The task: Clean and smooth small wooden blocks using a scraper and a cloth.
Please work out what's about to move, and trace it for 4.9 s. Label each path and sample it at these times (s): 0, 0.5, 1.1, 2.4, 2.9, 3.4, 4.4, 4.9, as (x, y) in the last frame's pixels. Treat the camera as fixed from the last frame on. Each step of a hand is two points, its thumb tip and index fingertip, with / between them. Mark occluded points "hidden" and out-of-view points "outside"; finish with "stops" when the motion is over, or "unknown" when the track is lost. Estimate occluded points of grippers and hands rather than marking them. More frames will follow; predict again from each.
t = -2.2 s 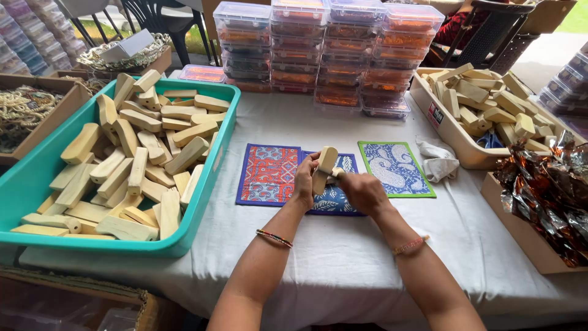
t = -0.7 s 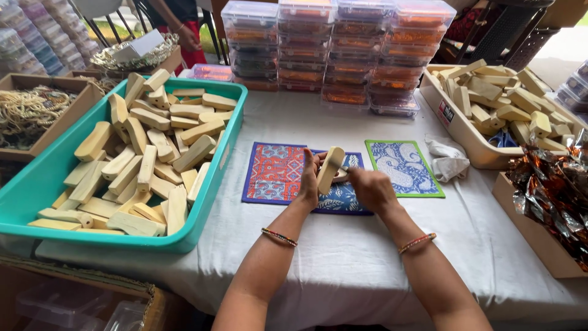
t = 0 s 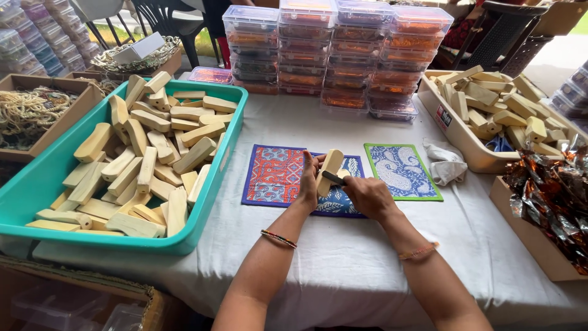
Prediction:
flat gray metal scraper: (335, 179) (334, 180) (341, 172) (338, 176) (338, 175) (335, 184) (340, 178) (356, 167)
left hand: (304, 153)/(330, 155) (310, 152)/(332, 155) (323, 157)/(328, 152) (327, 157)/(332, 152) (324, 157)/(332, 150) (326, 158)/(334, 152) (324, 154)/(337, 154) (311, 152)/(339, 156)
right hand: (342, 186)/(349, 184) (342, 185)/(350, 185) (346, 181)/(350, 180) (343, 186)/(349, 181) (345, 185)/(351, 184) (345, 190)/(349, 191) (347, 184)/(355, 184) (358, 173)/(363, 177)

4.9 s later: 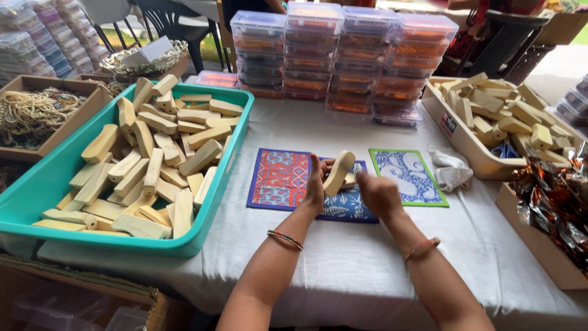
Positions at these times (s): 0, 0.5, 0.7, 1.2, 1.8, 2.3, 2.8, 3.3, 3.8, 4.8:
pale wooden block: (338, 173) (335, 171) (334, 172) (333, 174) (331, 175) (333, 179) (339, 167) (339, 159) (335, 154) (332, 156)
flat gray metal scraper: (356, 171) (340, 184) (344, 178) (343, 180) (346, 174) (339, 173) (343, 171) (353, 149) (347, 160) (344, 152)
left hand: (312, 155)/(340, 160) (329, 162)/(332, 149) (328, 161)/(333, 149) (328, 161)/(334, 153) (327, 162)/(336, 161) (311, 157)/(340, 163) (316, 148)/(344, 155) (319, 140)/(344, 146) (315, 134)/(340, 145) (319, 139)/(335, 147)
right hand: (358, 177)/(364, 181) (348, 193)/(353, 191) (349, 188)/(355, 187) (349, 189)/(353, 187) (349, 182)/(351, 183) (345, 184)/(351, 183) (350, 181)/(355, 183) (359, 159)/(363, 162) (353, 168)/(355, 162) (352, 158)/(353, 154)

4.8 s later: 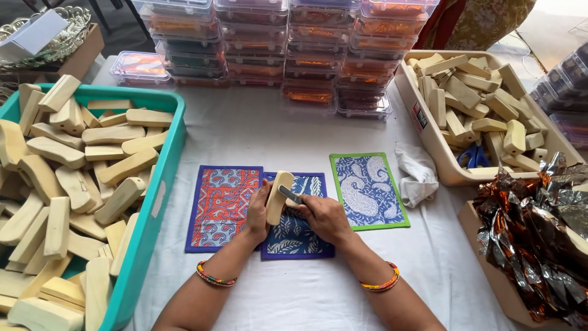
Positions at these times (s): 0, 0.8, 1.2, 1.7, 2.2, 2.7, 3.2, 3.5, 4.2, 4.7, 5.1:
pale wooden block: (278, 198) (287, 196) (289, 196) (285, 194) (281, 191) (280, 193) (283, 192) (283, 193) (282, 191) (283, 189) (272, 183)
pale wooden block: (294, 201) (294, 201) (294, 201) (294, 201) (294, 201) (294, 201) (294, 201) (294, 201) (294, 201) (294, 201) (299, 187)
flat gray metal scraper: (291, 196) (290, 204) (304, 187) (300, 185) (281, 199) (288, 192) (287, 196) (289, 192) (291, 192) (288, 198) (306, 182)
left hand: (262, 180)/(283, 183) (270, 179)/(293, 179) (267, 178)/(296, 179) (256, 177)/(291, 175) (249, 175)/(286, 172) (250, 174)/(287, 174) (255, 176)/(288, 173) (255, 175)/(289, 174) (253, 175)/(288, 172) (252, 173)/(285, 167) (253, 171)/(272, 166)
right hand: (299, 205)/(301, 196) (298, 209)/(301, 200) (305, 202)/(310, 197) (301, 198)/(307, 192) (287, 208)/(295, 203) (293, 203)/(301, 200) (294, 207)/(301, 204) (293, 201)/(300, 195) (292, 203)/(299, 198) (292, 207)/(302, 202) (303, 202)/(319, 192)

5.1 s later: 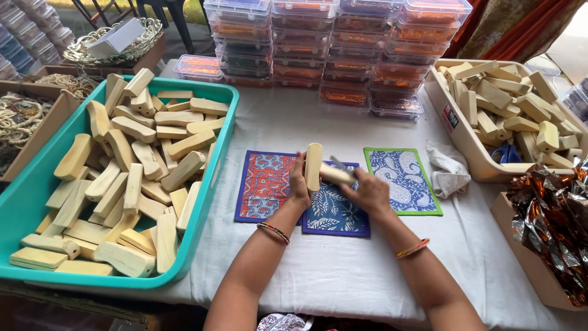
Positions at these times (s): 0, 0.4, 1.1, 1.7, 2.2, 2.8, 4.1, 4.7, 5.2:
pale wooden block: (313, 166) (323, 175) (323, 172) (323, 177) stops
pale wooden block: (336, 175) (358, 161) stops
flat gray metal scraper: (344, 168) (323, 190) (341, 174) (326, 187) (336, 182) (343, 176) (343, 172) (348, 174) (344, 179)
left hand: (298, 153)/(314, 151) (308, 157)/(328, 158) (296, 154)/(328, 158) (300, 159)/(327, 160) (301, 157)/(330, 161) (319, 163)/(329, 159) (318, 163)/(330, 158) (322, 163)/(331, 154) (322, 165)/(329, 154)
right hand: (341, 186)/(355, 178) (337, 185)/(344, 186) (338, 182)/(346, 187) (336, 187)/(346, 191) (340, 180)/(345, 182) (336, 184)/(345, 186) (337, 185)/(345, 187) (347, 181)/(351, 184) (342, 184)/(348, 190)

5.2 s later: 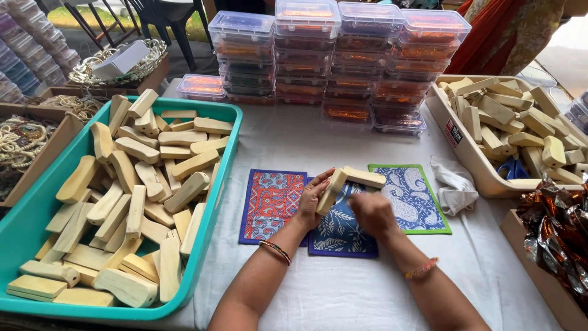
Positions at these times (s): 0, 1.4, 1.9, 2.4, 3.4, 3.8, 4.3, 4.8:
flat gray metal scraper: (350, 194) (346, 188) (358, 174) (354, 187) (335, 194) (337, 202) (349, 182) (351, 181)
left hand: (327, 181)/(334, 169) (326, 179)/(335, 170) (324, 177)/(330, 163) (328, 180)/(340, 175) (320, 176)/(339, 179) (328, 177)/(345, 185) (329, 183)/(337, 174) (331, 185)/(335, 171)
right hand: (348, 200)/(354, 205) (348, 198)/(352, 202) (364, 190)/(366, 196) (350, 193)/(357, 199) (342, 199)/(352, 199) (346, 203)/(356, 204) (355, 193)/(362, 199) (360, 192)/(364, 195)

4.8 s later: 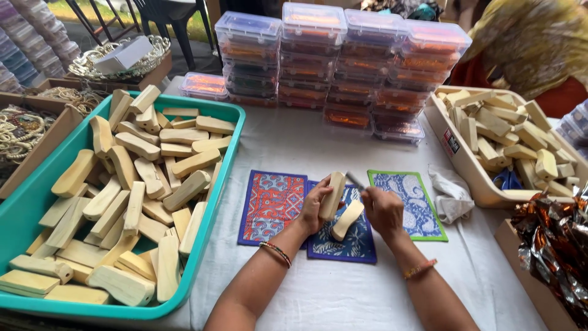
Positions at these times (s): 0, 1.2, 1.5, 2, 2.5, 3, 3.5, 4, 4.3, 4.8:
pale wooden block: (332, 196) (318, 191) (321, 193) (326, 199) (334, 204) (339, 205) (339, 208) (340, 206) (337, 208) (335, 208)
pale wooden block: (347, 220) (341, 223) (349, 203) (348, 203) (348, 203) (347, 201) (339, 200) stops
flat gray metal scraper: (356, 182) (365, 196) stops
left hand: (331, 189)/(334, 174) (320, 180)/(316, 164) (323, 180)/(321, 166) (327, 181)/(327, 176) (338, 187)/(338, 182) (350, 199)/(327, 170) (338, 219)/(341, 191) (336, 215)/(339, 197) (323, 209)/(324, 205) (313, 197)/(315, 199)
right hand: (359, 195)/(363, 199) (331, 220)/(346, 197) (345, 209)/(350, 194) (350, 214)/(351, 195) (353, 202)/(348, 191) (346, 218)/(347, 190) (351, 217)/(348, 196) (343, 214)/(346, 196) stops

